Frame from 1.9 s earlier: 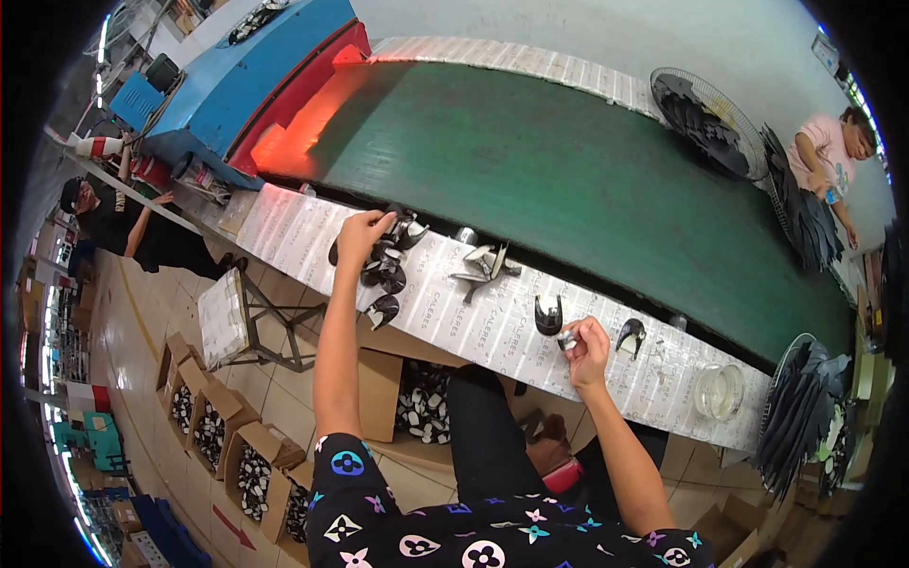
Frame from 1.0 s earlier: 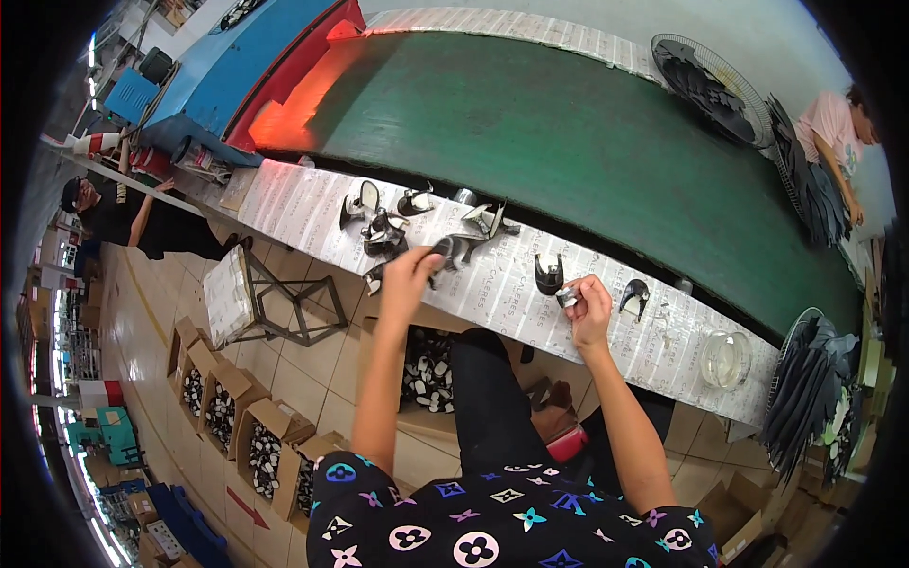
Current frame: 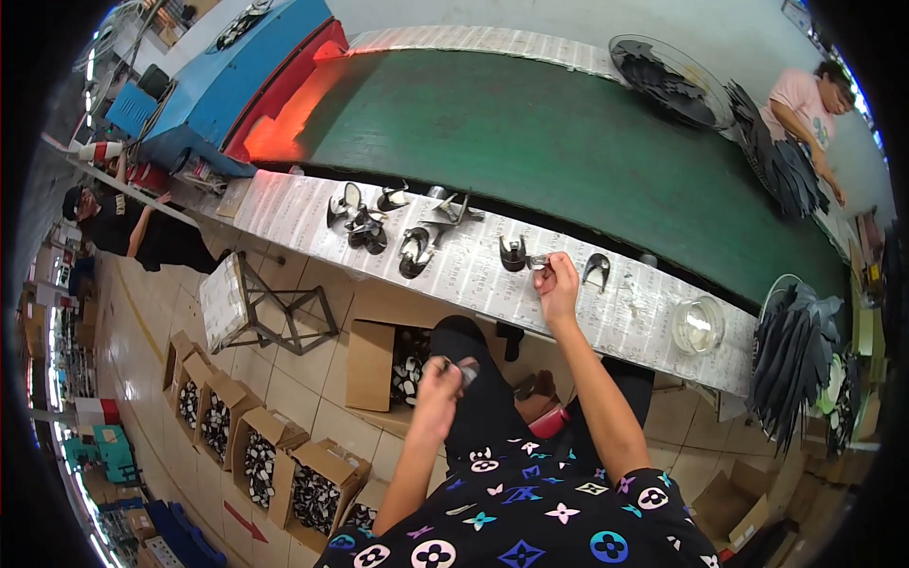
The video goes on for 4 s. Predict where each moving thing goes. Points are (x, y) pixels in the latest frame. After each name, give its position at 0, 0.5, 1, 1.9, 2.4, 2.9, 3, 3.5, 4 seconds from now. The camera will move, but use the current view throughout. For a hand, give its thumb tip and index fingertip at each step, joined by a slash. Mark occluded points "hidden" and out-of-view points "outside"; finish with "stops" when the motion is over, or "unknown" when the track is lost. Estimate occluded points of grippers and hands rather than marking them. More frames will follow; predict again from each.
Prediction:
metal clip with white wiping pad: (538, 263) (578, 349) (627, 355) (598, 403) (599, 394) (610, 381) (616, 382) (597, 394) (614, 388)
black and white shoe heel: (460, 373) (545, 378) (572, 394) (568, 384) stops
left hand: (453, 366)/(454, 363) (557, 373)/(556, 376) (562, 398)/(570, 384) (561, 394)/(565, 381) (566, 401)/(565, 385) (566, 399)/(565, 385) (565, 399)/(564, 385) (561, 389)/(565, 382) (557, 387)/(562, 380)
right hand: (555, 257)/(548, 264) (600, 359)/(588, 351) (652, 359)/(642, 355) (618, 408)/(617, 405) (612, 402)/(618, 396) (618, 393)/(627, 389) (624, 391)/(633, 388) (608, 404)/(616, 401) (622, 397)/(630, 394)

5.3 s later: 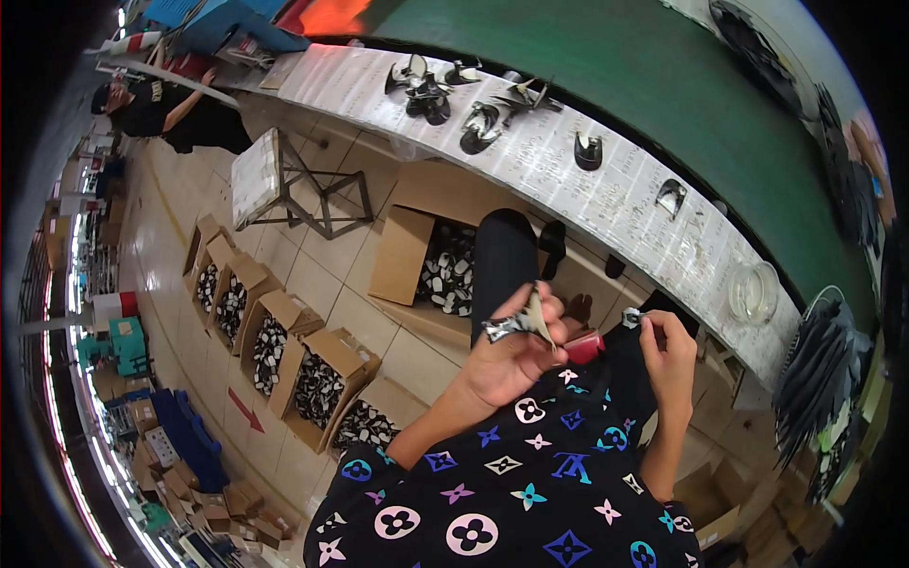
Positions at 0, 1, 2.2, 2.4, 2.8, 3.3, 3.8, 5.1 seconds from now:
metal clip with white wiping pad: (632, 318) (649, 313) (647, 320) (641, 324) (660, 330) (651, 320) (666, 314) (668, 323)
black and white shoe heel: (476, 138) (480, 123) (621, 306) (618, 308) (619, 309) (619, 310) (625, 312) (618, 307)
left hand: (520, 328)/(538, 289) (477, 132)/(464, 125) (606, 314)/(617, 301) (605, 315)/(616, 304) (604, 316)/(615, 303) (607, 321)/(617, 304) (611, 320)/(619, 305) (605, 307)/(613, 303)
right hand: (647, 323)/(651, 321) (661, 322)/(662, 321) (650, 341)/(658, 340) (650, 341)/(655, 339) (679, 343)/(679, 338) (657, 336)/(666, 331) (670, 328)/(679, 328) (672, 338)/(682, 339)

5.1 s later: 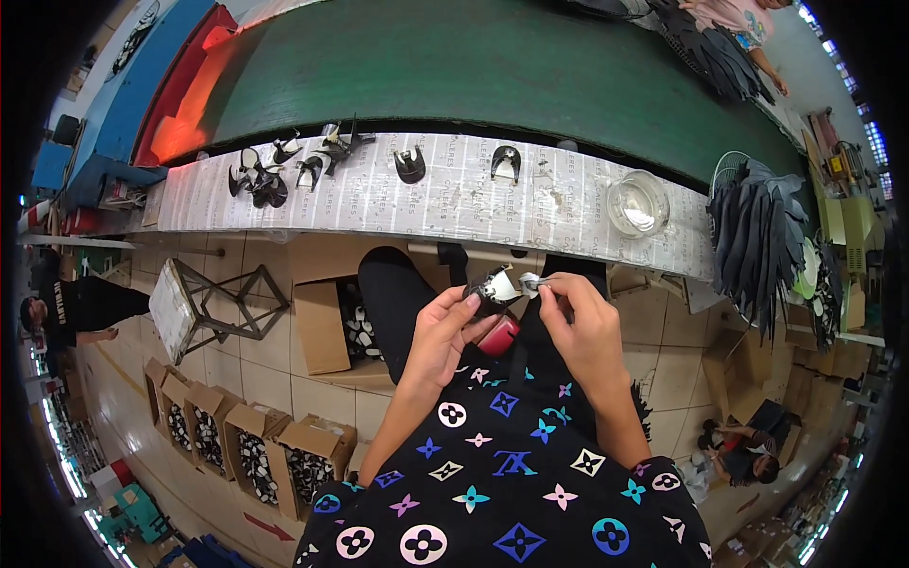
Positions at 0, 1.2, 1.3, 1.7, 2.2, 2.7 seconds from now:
metal clip with white wiping pad: (533, 284) (522, 195) stops
black and white shoe heel: (494, 290) (321, 352) (337, 336) hidden hidden hidden
black and white shoe heel: (310, 170) (310, 170) (310, 170) (310, 170) (331, 209) (371, 238)
left hand: (471, 298)/(480, 290) (304, 367)/(298, 338) (309, 370)/(308, 366) (301, 186)/(286, 168) (336, 211)/(326, 211) (369, 226)/(373, 224)
right hand: (545, 296)/(556, 291) (541, 197)/(536, 201) stops

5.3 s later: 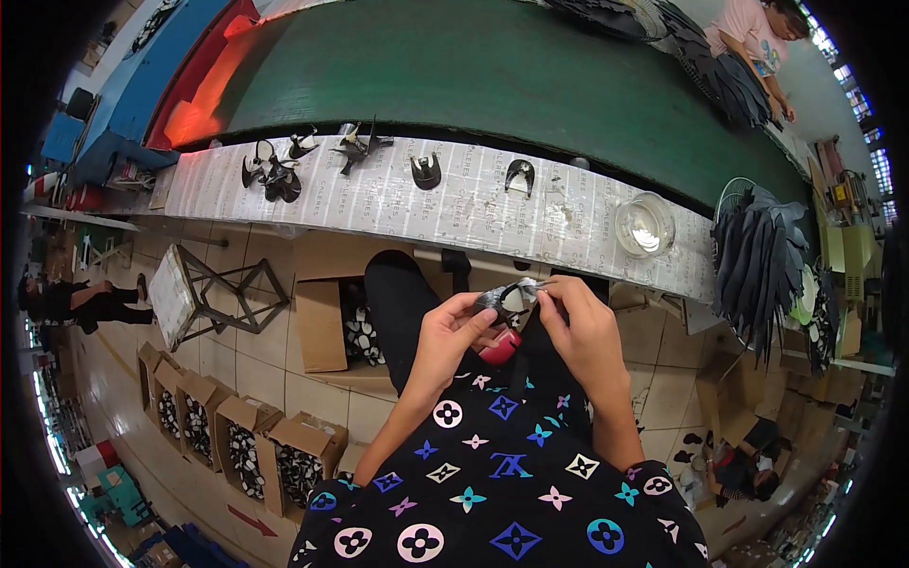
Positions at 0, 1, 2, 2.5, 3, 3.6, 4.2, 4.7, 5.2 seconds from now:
metal clip with white wiping pad: (531, 287) (533, 299) (596, 271) (619, 296) (631, 343) (582, 299) (557, 285) (564, 294) (533, 291)
black and white shoe heel: (508, 300) (497, 301) (531, 369) (539, 402) (523, 364) (393, 369) hidden hidden hidden
black and white shoe heel: (426, 172) (426, 172) (426, 172) (426, 172) (426, 172) (426, 172) (426, 172) (425, 160) (458, 272)
left hand: (489, 314)/(494, 299) (476, 302)/(489, 298) (481, 342)/(511, 346) (493, 386)/(527, 378) (490, 368)/(512, 352) (390, 360)/(411, 338) (323, 349)/(312, 347) (426, 169)/(423, 158) (451, 280)/(454, 270)
right hand: (542, 300)/(550, 294) (546, 310)/(551, 302) (620, 277)/(616, 276) (654, 298)/(639, 293) (672, 342)/(662, 337) (616, 290)/(607, 294) (589, 279)/(580, 280) (584, 288)/(580, 286) (558, 290)/(555, 289)

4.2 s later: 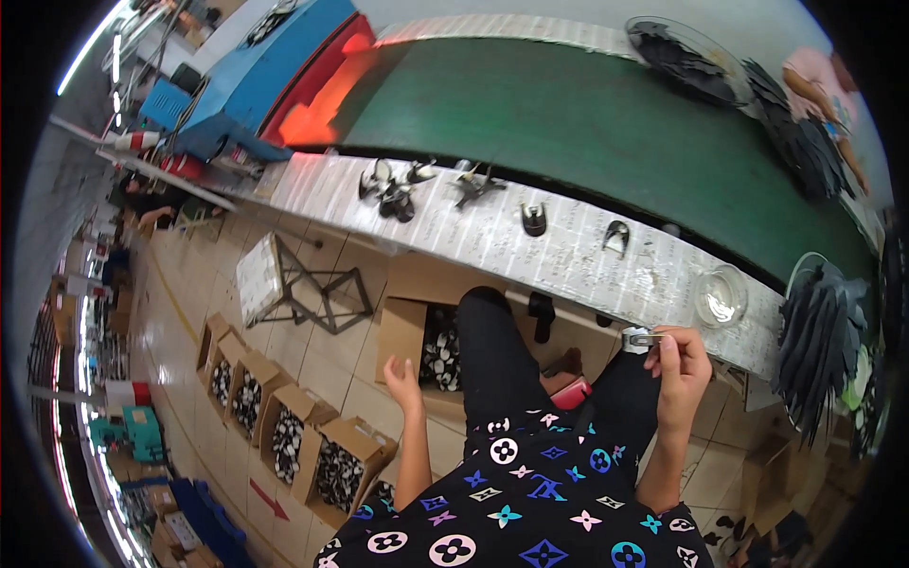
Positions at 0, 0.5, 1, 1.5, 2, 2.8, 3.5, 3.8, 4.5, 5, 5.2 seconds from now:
metal clip with white wiping pad: (639, 339) (643, 350) (616, 343) (603, 352) (593, 357) (606, 352) (634, 355) (616, 365) (627, 362) (646, 356) (644, 351)
black and white shoe heel: (533, 219) (538, 208) (554, 315) (579, 335) (584, 344) (589, 349) (593, 355) (592, 354) (593, 355) (561, 372) (511, 389)
left hand: (406, 360)/(396, 356) (538, 216)/(536, 205) (546, 322)/(549, 312) (562, 344)/(569, 335) (567, 351)/(576, 346) (577, 359)/(583, 350) (571, 360)/(582, 355) (574, 357)/(584, 354) (574, 351)/(584, 356) (554, 369)/(571, 363) (505, 394)/(542, 365)
right hand: (667, 339)/(659, 338) (661, 347)/(658, 345) (638, 346)/(636, 345) (617, 365)/(624, 359) (606, 367)/(614, 363) (616, 368)/(623, 362) (644, 365)/(653, 364) (631, 374)/(637, 375) (634, 376)/(645, 372) (662, 366)/(666, 363) (661, 359)/(663, 358)

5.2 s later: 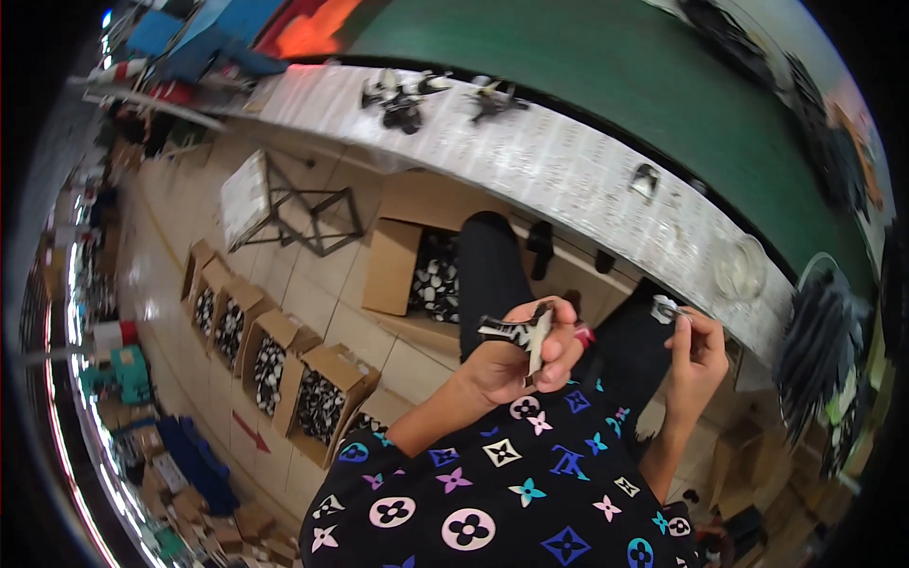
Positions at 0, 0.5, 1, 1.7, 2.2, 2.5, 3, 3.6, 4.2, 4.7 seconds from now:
metal clip with white wiping pad: (665, 308) (619, 287) (644, 305) (652, 288) (668, 312) (644, 312) (636, 309) (643, 307) (649, 301) (645, 312)
black and white shoe heel: (525, 335) (413, 289) hidden hidden hidden hidden hidden hidden hidden hidden
black and white shoe heel: (487, 105) (487, 105) (487, 105) (503, 194) (614, 286) (615, 297) stops
left hand: (523, 342)/(566, 310) (388, 306)/(378, 297) (479, 128)/(472, 110) (492, 203)/(494, 184) (598, 284)/(606, 269) (601, 299)/(604, 289) (603, 298)/(606, 292) (600, 303)/(600, 294) (603, 307)/(603, 297) (599, 299)/(602, 298)
right hand: (682, 321)/(684, 320) (635, 293)/(637, 294) (661, 313)/(662, 315) (669, 298)/(668, 299) (680, 327)/(682, 326) (648, 329)/(658, 326) (648, 325)/(652, 324) (656, 322)/(661, 320) (657, 317)/(667, 314) (660, 325)/(665, 323)

